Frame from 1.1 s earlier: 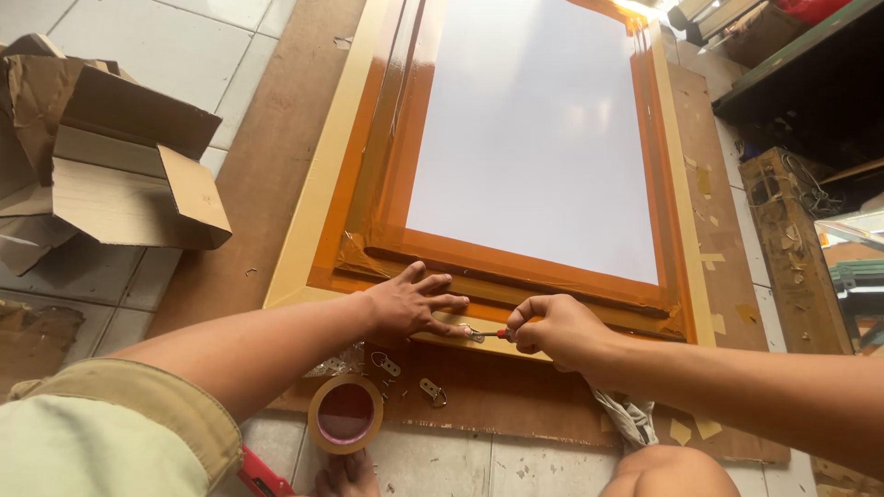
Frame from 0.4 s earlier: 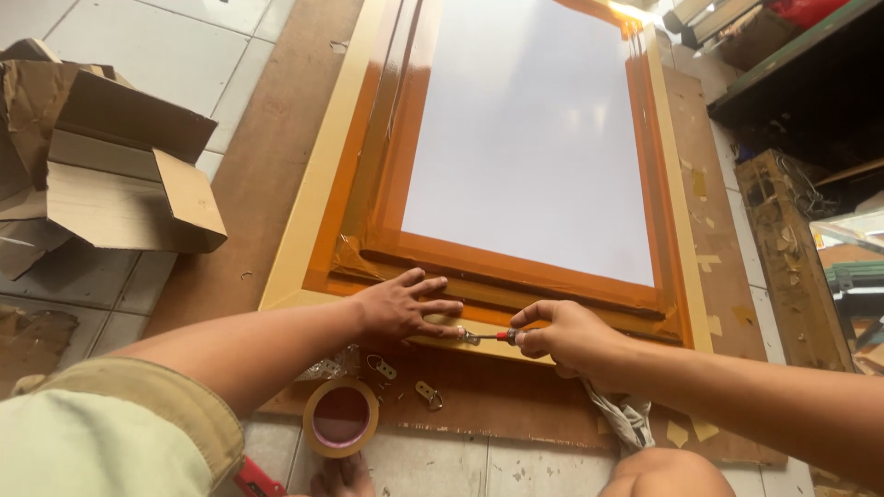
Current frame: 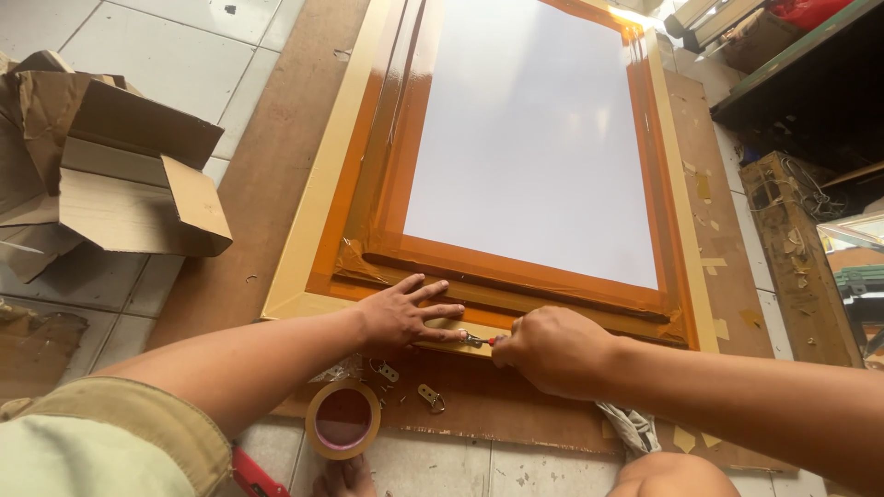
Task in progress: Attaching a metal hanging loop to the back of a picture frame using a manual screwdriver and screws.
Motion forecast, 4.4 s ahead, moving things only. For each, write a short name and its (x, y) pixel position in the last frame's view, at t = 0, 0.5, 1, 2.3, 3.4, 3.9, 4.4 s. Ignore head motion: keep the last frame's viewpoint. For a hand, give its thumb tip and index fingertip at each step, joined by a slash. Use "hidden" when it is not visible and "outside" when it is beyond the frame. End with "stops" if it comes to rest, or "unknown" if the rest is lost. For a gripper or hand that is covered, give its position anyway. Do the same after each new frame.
screwdriver with red and clear handle: (496, 341) (529, 354) (466, 344) (405, 328) (394, 390) stops
metal hanging loop: (431, 398) (431, 398) (431, 398) (417, 379) hidden hidden hidden
left hand: (411, 349)/(457, 336) (407, 353)/(452, 334) (436, 328)/(401, 353) (427, 349)/(400, 355) (392, 252)/(387, 243) (325, 214)/(282, 202) (286, 191)/(270, 215)
right hand: (515, 352)/(506, 368) (547, 346)/(541, 364) (457, 379)/(446, 357) (425, 383)/(417, 388) (421, 359)/(419, 320) (407, 358)/(399, 280) (408, 351)/(401, 279)

